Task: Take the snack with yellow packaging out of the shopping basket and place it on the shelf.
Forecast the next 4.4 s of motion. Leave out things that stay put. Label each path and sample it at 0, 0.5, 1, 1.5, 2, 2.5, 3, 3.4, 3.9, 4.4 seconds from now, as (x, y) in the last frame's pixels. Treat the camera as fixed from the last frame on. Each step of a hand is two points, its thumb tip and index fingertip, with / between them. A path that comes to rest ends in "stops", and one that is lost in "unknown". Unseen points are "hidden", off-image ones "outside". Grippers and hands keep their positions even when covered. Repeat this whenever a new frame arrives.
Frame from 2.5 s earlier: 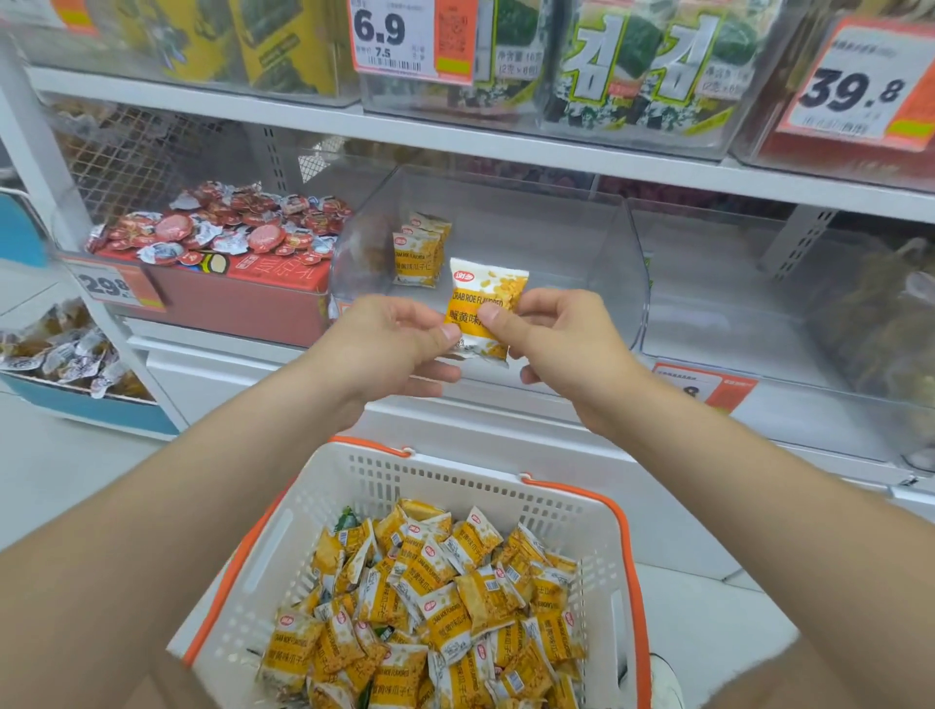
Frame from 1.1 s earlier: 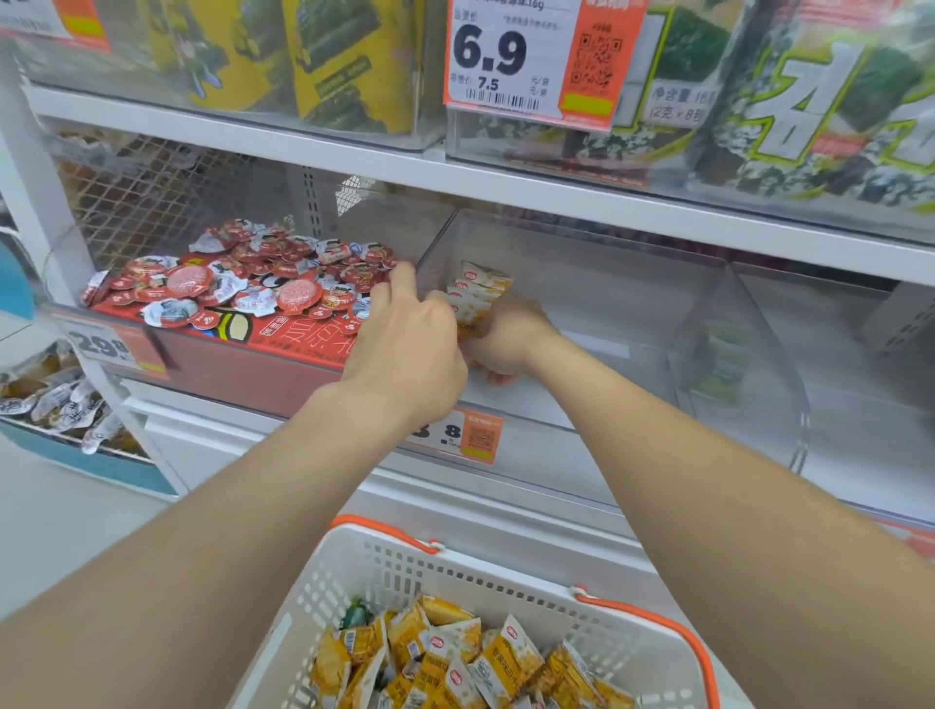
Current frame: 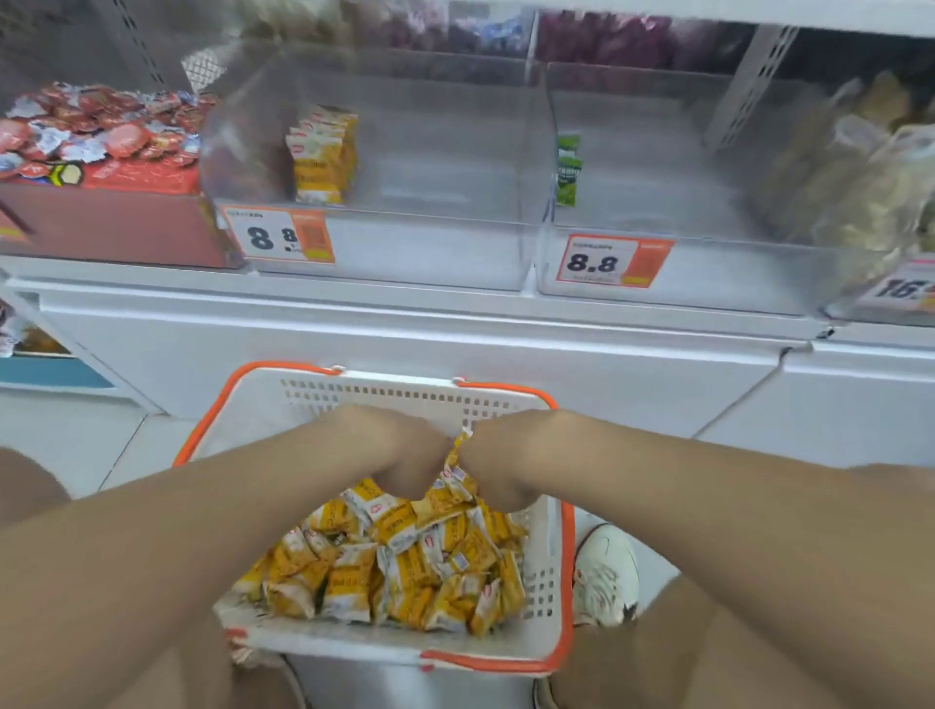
yellow snack packet: hidden hidden (457, 458) (441, 294) (418, 237) (378, 131) (312, 177) (302, 162) (307, 159) (314, 174)
left hand: (418, 475)/(415, 480) (394, 528)/(451, 522) (448, 479)/(456, 461) (434, 291)/(433, 280) (383, 205)/(390, 209) (264, 162)/(268, 134) (241, 178)/(239, 179) (248, 176)/(241, 185) (246, 173)/(243, 186) (237, 155)/(227, 139)
right hand: (498, 475)/(505, 486) (488, 489)/(492, 492) (475, 420)/(471, 426) (441, 316)/(455, 309) (419, 263)/(412, 233) (377, 120)/(380, 133) (306, 191)/(321, 180) (306, 177)/(319, 163) (301, 189)/(335, 192) (352, 162)/(354, 174)

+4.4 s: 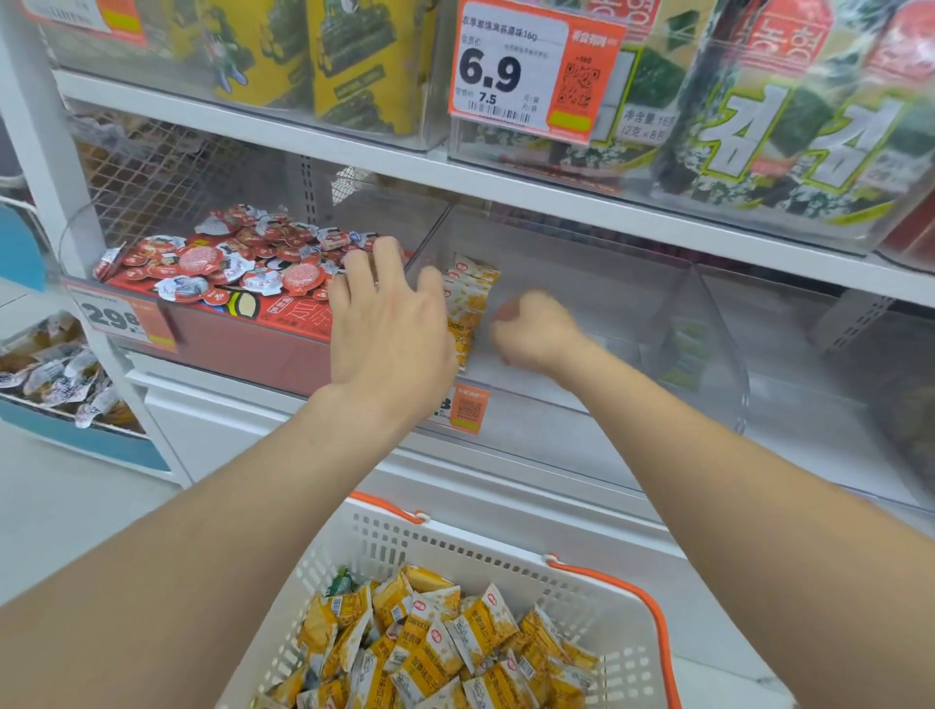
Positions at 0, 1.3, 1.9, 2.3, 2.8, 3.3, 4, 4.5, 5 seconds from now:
yellow snack packet: hidden hidden hidden (601, 498) (600, 456) (580, 369) (460, 339) (448, 328) (456, 338)
left hand: (422, 327)/(416, 309) outside (587, 648)/(554, 670) (579, 481)/(597, 521) (593, 512)/(564, 464) (548, 420)/(496, 380) (408, 336)/(417, 320) (396, 332)/(409, 319) (410, 340)/(416, 319)
right hand: (506, 329)/(501, 336) (594, 703)/outside (644, 651)/(629, 625) (607, 538)/(613, 513) (615, 465)/(617, 426) (578, 393)/(582, 370) (435, 367)/(462, 343) (423, 351)/(467, 327) (443, 357)/(482, 352)

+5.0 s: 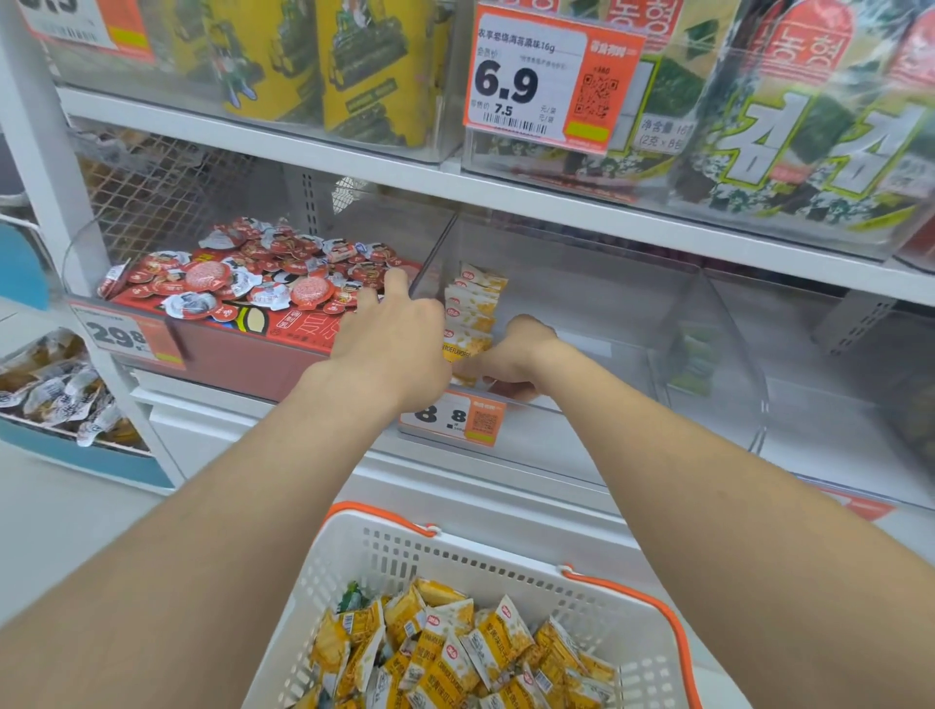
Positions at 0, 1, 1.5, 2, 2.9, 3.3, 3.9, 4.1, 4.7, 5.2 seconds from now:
yellow snack packet: hidden hidden hidden hidden (634, 487) (614, 423) (550, 345) (509, 349) (459, 349) (459, 341)
left hand: (423, 352)/(427, 330) (528, 676)/(526, 703) unknown
right hand: (453, 368)/(492, 362) outside unknown

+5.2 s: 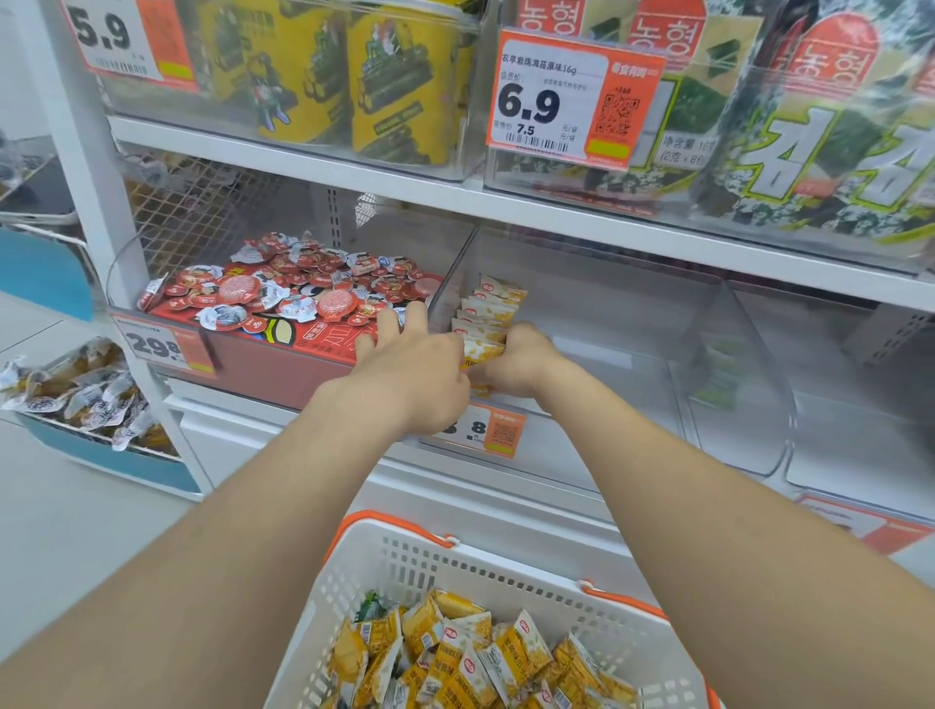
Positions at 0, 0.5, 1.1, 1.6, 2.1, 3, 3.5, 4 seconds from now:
yellow snack packet: hidden hidden hidden hidden hidden (636, 541) (613, 439) (529, 361)
left hand: (451, 368)/(453, 367) (444, 364)/(450, 343) (526, 525)/(512, 527) (480, 683)/(485, 674) (467, 705)/(480, 645) (595, 478)/(612, 502) (524, 353)/(529, 380) (432, 365)/(442, 350)
right hand: (452, 379)/(478, 353) (501, 388)/(513, 373) (600, 609)/(568, 594) (647, 700)/outside (622, 693)/(603, 683) (639, 581)/(631, 519) (599, 457)/(601, 415) (516, 386)/(531, 356)

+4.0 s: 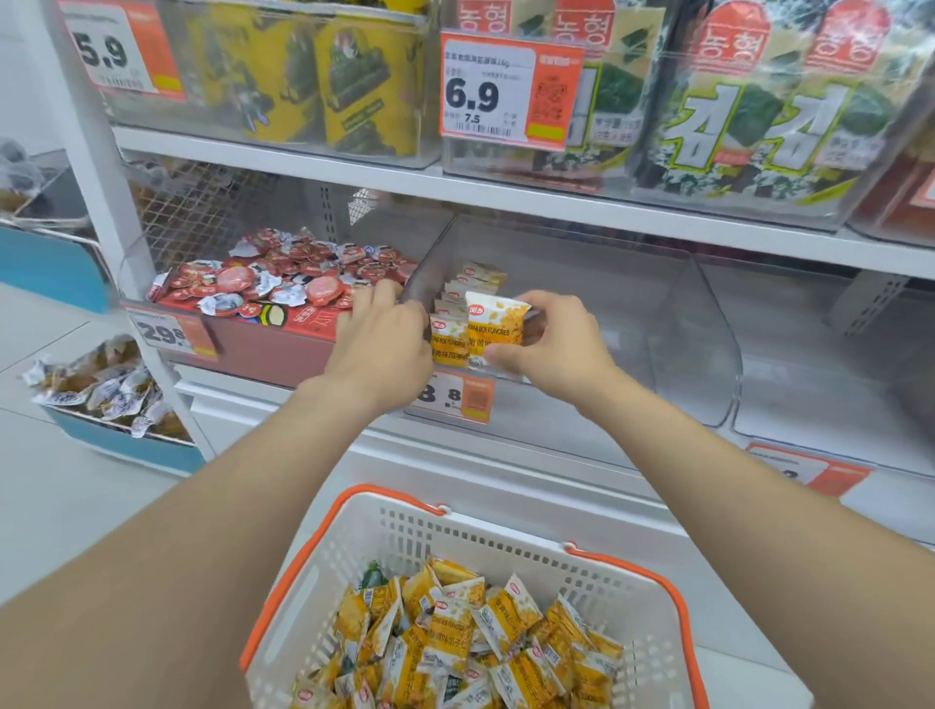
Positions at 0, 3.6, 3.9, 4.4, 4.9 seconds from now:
yellow snack packet: (495, 332) (447, 336) stops
yellow snack packet: hidden hidden (609, 608) (591, 522) (532, 362)
left hand: (409, 340)/(420, 327) outside (599, 642)/(594, 576) (574, 561)/(556, 502) (519, 414)/(488, 362)
right hand: (486, 356)/(500, 328) (638, 679)/(645, 685) (611, 635)/(595, 562) (585, 504)/(580, 495) (532, 382)/(531, 355)

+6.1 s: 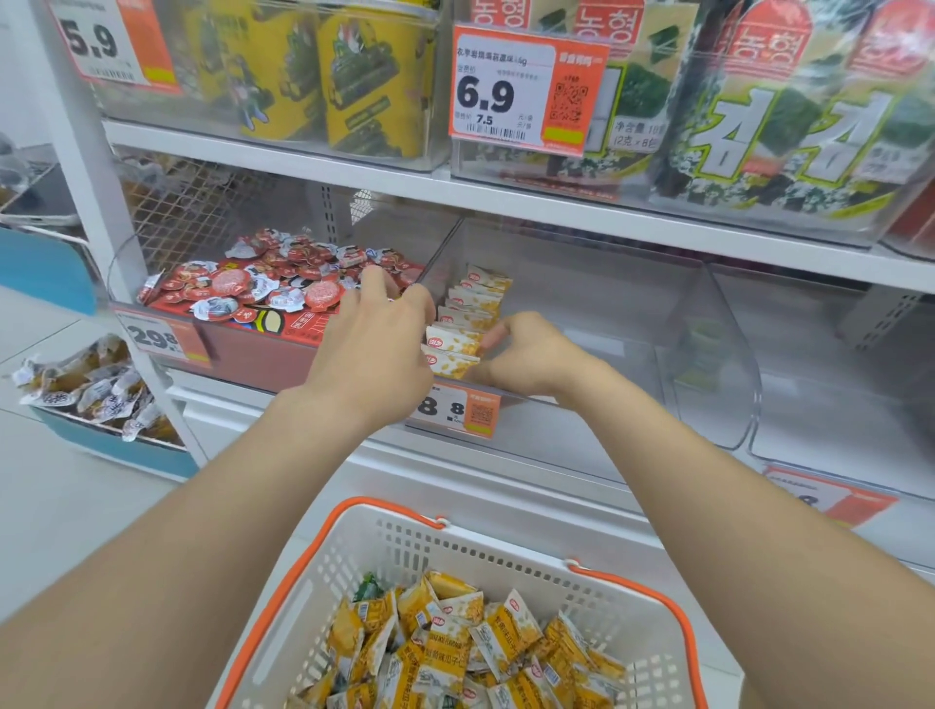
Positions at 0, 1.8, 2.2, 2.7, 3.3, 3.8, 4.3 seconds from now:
yellow snack packet: hidden hidden (646, 638) (619, 567) (561, 368) (455, 367) (439, 368)
left hand: (405, 352)/(426, 315) outside (614, 631)/(622, 599) (587, 510)/(588, 517) (445, 332)/(472, 335) (444, 330)/(455, 328) (439, 348)/(439, 341)
right hand: (471, 379)/(490, 367) outside (621, 680)/(600, 592) (597, 612)/(588, 497) (555, 381)/(561, 346) (476, 373)/(465, 378) (455, 388)/(457, 381)

